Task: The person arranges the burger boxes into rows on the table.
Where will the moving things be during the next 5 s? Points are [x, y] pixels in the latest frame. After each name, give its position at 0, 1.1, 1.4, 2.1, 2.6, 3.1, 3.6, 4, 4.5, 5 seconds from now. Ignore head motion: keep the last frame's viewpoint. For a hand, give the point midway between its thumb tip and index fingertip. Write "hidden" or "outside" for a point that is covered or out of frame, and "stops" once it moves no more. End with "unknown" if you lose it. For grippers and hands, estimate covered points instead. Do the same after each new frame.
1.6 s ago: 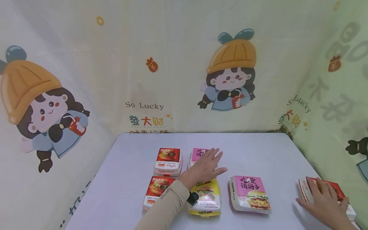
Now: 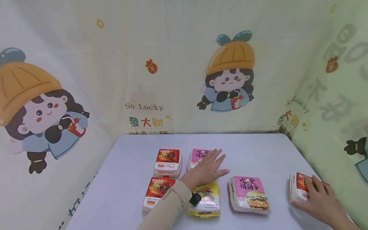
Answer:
red and white burger box: [309, 192] [297, 189] [294, 188] [289, 181] [284, 174] [272, 165] [261, 161] [252, 160] [244, 160] [242, 159]
left hand: [228, 164] [232, 164] [233, 165] [232, 164] [232, 164] [233, 165] [234, 164] [236, 163] [238, 163] [240, 161]
right hand: [302, 194] [297, 191] [294, 189] [294, 184] [289, 177] [276, 169] [265, 166] [256, 165] [248, 164] [244, 162]

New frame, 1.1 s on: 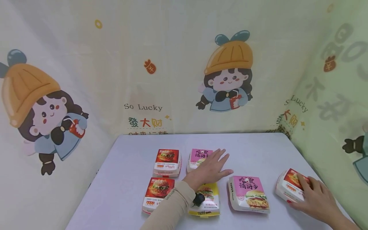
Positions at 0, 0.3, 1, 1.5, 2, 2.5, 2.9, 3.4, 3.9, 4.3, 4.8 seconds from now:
red and white burger box: [296, 188] [293, 186] [288, 180] [283, 173] [271, 164] [260, 161] [250, 160] [243, 159] [240, 158] [239, 158] [237, 158]
left hand: [232, 164] [232, 164] [231, 164] [231, 164] [232, 164] [233, 163] [235, 162] [237, 163] [239, 161] stops
right hand: [296, 190] [293, 188] [292, 183] [288, 176] [274, 169] [264, 165] [255, 164] [247, 163] [243, 162] stops

